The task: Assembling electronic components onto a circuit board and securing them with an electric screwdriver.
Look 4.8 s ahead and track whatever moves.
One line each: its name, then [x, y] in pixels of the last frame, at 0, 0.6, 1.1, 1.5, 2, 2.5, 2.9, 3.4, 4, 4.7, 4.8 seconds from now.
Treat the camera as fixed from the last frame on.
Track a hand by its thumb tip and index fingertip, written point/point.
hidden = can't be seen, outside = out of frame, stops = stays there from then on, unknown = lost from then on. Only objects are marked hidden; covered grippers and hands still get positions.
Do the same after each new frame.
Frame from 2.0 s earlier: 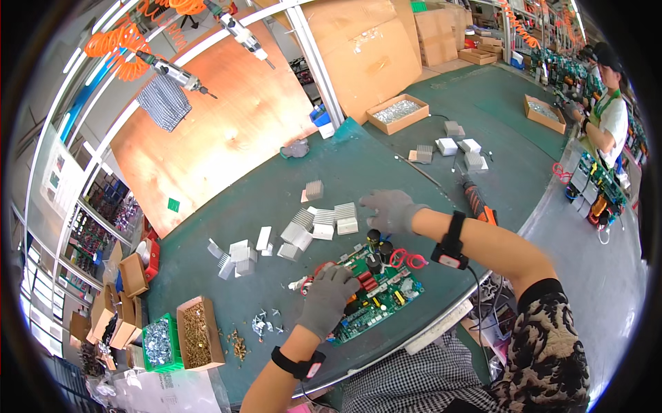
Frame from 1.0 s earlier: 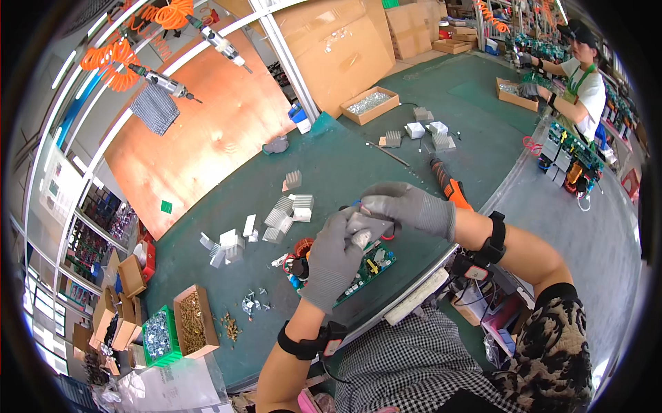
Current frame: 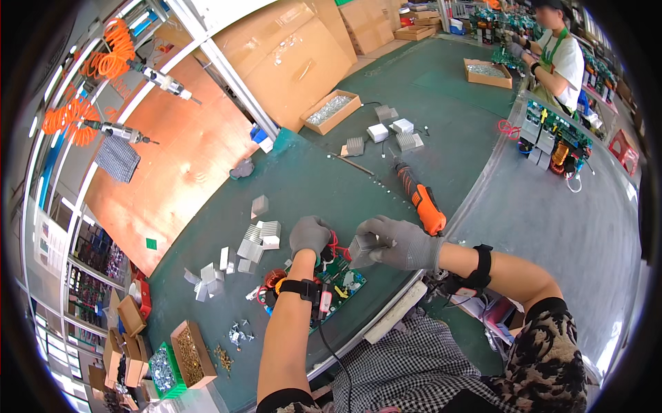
large aluminium heat sink: [362, 251] [323, 265] stops
large aluminium heat sink: [410, 142] [410, 142] [410, 142] [410, 142] [410, 142] [408, 142] [354, 193] [336, 315] [300, 289] [310, 276] [310, 277]
left hand: [329, 233]/[328, 228] [310, 265]/[305, 252] [333, 277]/[319, 256] [336, 275]/[323, 259] [302, 328]/[283, 311] [289, 352]/[270, 345] [316, 332]/[299, 311] [330, 321]/[320, 304] [291, 308]/[296, 293] [309, 287]/[294, 265] [308, 286]/[295, 265]
right hand: [374, 256]/[360, 232] [342, 266]/[322, 257] [344, 263]/[330, 249] [349, 263]/[330, 248] [386, 199]/[379, 173] [403, 149]/[414, 135] [375, 173]/[344, 181] [339, 328]/[327, 301] [312, 290]/[289, 268] [322, 282]/[308, 268] [323, 282]/[311, 268]

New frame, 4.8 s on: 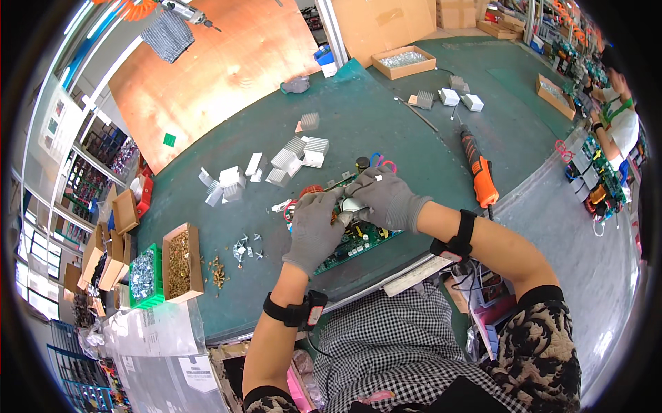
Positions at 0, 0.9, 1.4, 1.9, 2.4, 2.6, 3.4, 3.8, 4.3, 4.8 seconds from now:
small aluminium heat sink: [277, 178] [277, 178] [277, 178] [277, 178] [281, 177] [252, 193] [226, 203] [215, 208] stops
left hand: [345, 215]/[338, 188] [353, 229]/[342, 197] [355, 223]/[344, 196] [267, 222]/[260, 200] [287, 184]/[280, 173] [254, 194]/[249, 179] [231, 191]/[223, 179] [243, 178]/[242, 165] [314, 167]/[305, 140] [298, 176]/[302, 142]
right hand: [360, 215]/[351, 198] [363, 216]/[353, 195] [368, 209]/[354, 191] [434, 218]/[435, 195] [442, 226]/[439, 217] [442, 229]/[440, 219] [439, 232]/[437, 222] [435, 235]/[434, 222] [433, 236]/[432, 223] [431, 239]/[431, 224]

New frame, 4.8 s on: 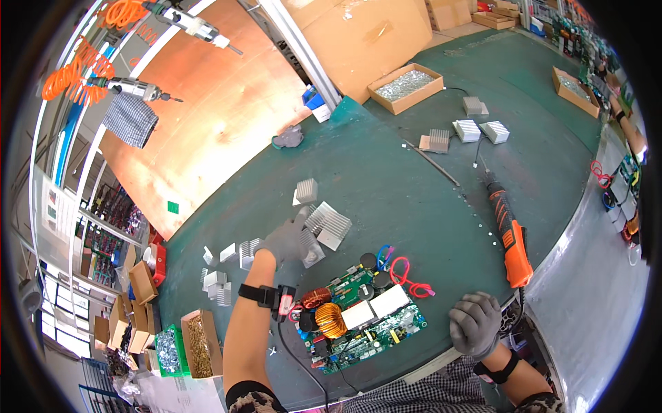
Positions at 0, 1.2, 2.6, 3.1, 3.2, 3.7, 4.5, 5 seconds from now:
left hand: [303, 254]/[303, 211] [253, 354]/[233, 337] [279, 374]/[264, 365] [275, 373]/[265, 365] [276, 373]/[267, 366] [277, 374]/[270, 367] [283, 368]/[276, 362] [284, 368]/[276, 361]
right hand: [454, 322]/[454, 311] [450, 313]/[449, 306] [458, 308]/[457, 302] [450, 306]/[447, 299] [450, 305]/[447, 298] [451, 305]/[450, 297] [475, 273]/[473, 261] [461, 293]/[463, 278]

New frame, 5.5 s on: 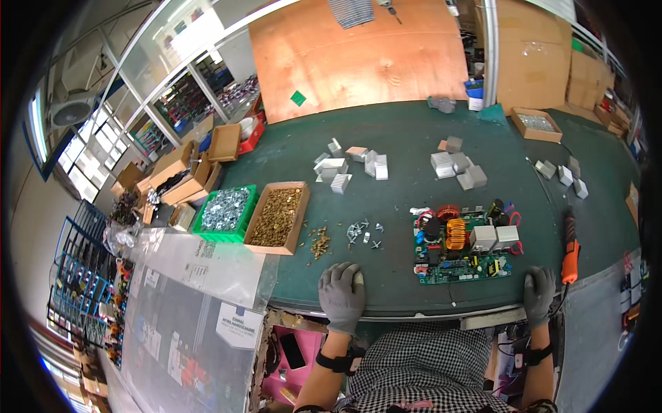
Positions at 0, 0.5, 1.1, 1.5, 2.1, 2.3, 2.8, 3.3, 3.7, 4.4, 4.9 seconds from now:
orange electric screwdriver: [570, 248] [564, 247] [524, 324] [517, 345] [463, 361] [462, 360] [477, 354] [491, 342] [491, 340] [484, 339] [490, 341]
small silver screw: hidden hidden hidden hidden [443, 285] [443, 280] [463, 274] [484, 250] [484, 251] [483, 249] [490, 254]
left hand: [358, 274]/[356, 266] [355, 274]/[352, 266] [367, 250]/[365, 236] [372, 242]/[370, 235] [442, 280]/[441, 279] [439, 276]/[440, 277] [465, 273]/[461, 274] [471, 237]/[478, 219] [470, 239]/[476, 221] stops
right hand: [530, 279]/[531, 271] [555, 268]/[567, 244] [531, 339]/[512, 322] [507, 386]/[495, 359] [459, 410]/[465, 375] [460, 411]/[463, 387] [468, 401]/[478, 370] [490, 370]/[478, 363] [492, 362]/[474, 362] [478, 363]/[478, 339] [496, 360]/[470, 351]

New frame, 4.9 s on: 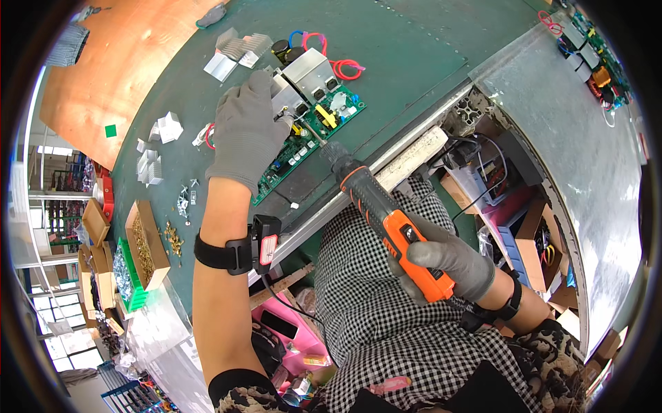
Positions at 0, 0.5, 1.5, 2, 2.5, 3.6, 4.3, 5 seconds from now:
orange electric screwdriver: [389, 220] [387, 216] [389, 219] [388, 221] [387, 217] [405, 225] [393, 243] [394, 229]
small silver screw: hidden hidden hidden hidden hidden hidden [248, 158] [274, 144]
left hand: [281, 115]/[267, 91] [282, 114]/[266, 89] [282, 114]/[269, 87] [283, 115]/[267, 86] [283, 113]/[267, 87] [192, 188]/[184, 178] [233, 152]/[245, 140] [258, 141]/[264, 127]
right hand: [413, 249]/[387, 239] [404, 258]/[387, 213] [422, 241]/[393, 240] [415, 244]/[389, 242] [413, 245]/[387, 232] [427, 266]/[418, 260] [431, 313]/[415, 256] [424, 301]/[418, 240]

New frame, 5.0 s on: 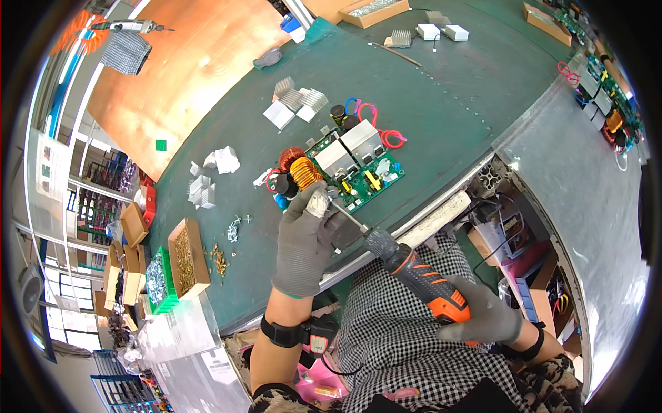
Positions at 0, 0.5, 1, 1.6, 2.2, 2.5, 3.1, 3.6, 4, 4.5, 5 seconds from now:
green circuit board: [336, 170] [336, 170] [336, 170] [336, 170] [336, 170] [336, 170] [336, 174] [332, 173] [320, 174] [306, 175] [306, 175]
orange electric screwdriver: [419, 277] [446, 253] [438, 250] [438, 250] [437, 247] [438, 250] [424, 93] stops
large aluminium heat sink: [362, 141] [362, 141] [362, 141] [362, 141] [362, 141] [362, 141] [305, 119] [280, 154] [278, 167] stops
large aluminium heat sink: [335, 160] hidden hidden hidden hidden hidden [320, 141] [311, 151] [305, 153] stops
small aluminium heat sink: [208, 196] [208, 196] [208, 196] [208, 196] [208, 196] [208, 196] [208, 196] [208, 196] [208, 196] [208, 197] [229, 167]
small silver screw: [330, 198] [372, 153] [368, 151] [378, 153] [375, 154] hidden hidden hidden hidden hidden hidden
left hand: [317, 195]/[321, 182] [348, 136]/[340, 118] [352, 153]/[348, 128] [357, 160]/[345, 133] [357, 159]/[348, 132] [355, 155]/[348, 128] [307, 193]/[295, 197] [281, 191]/[276, 174] [304, 205]/[294, 192] [221, 206]/[214, 202] [224, 168]/[223, 168]
right hand: [437, 337]/[438, 287] [459, 287]/[448, 276] [452, 278]/[440, 270] [460, 270]/[440, 277] [456, 272]/[440, 280] [465, 272]/[442, 290] [450, 176]/[451, 138] [372, 206]/[349, 180] [388, 178]/[357, 158] [387, 185]/[359, 159] [343, 180]/[322, 141]

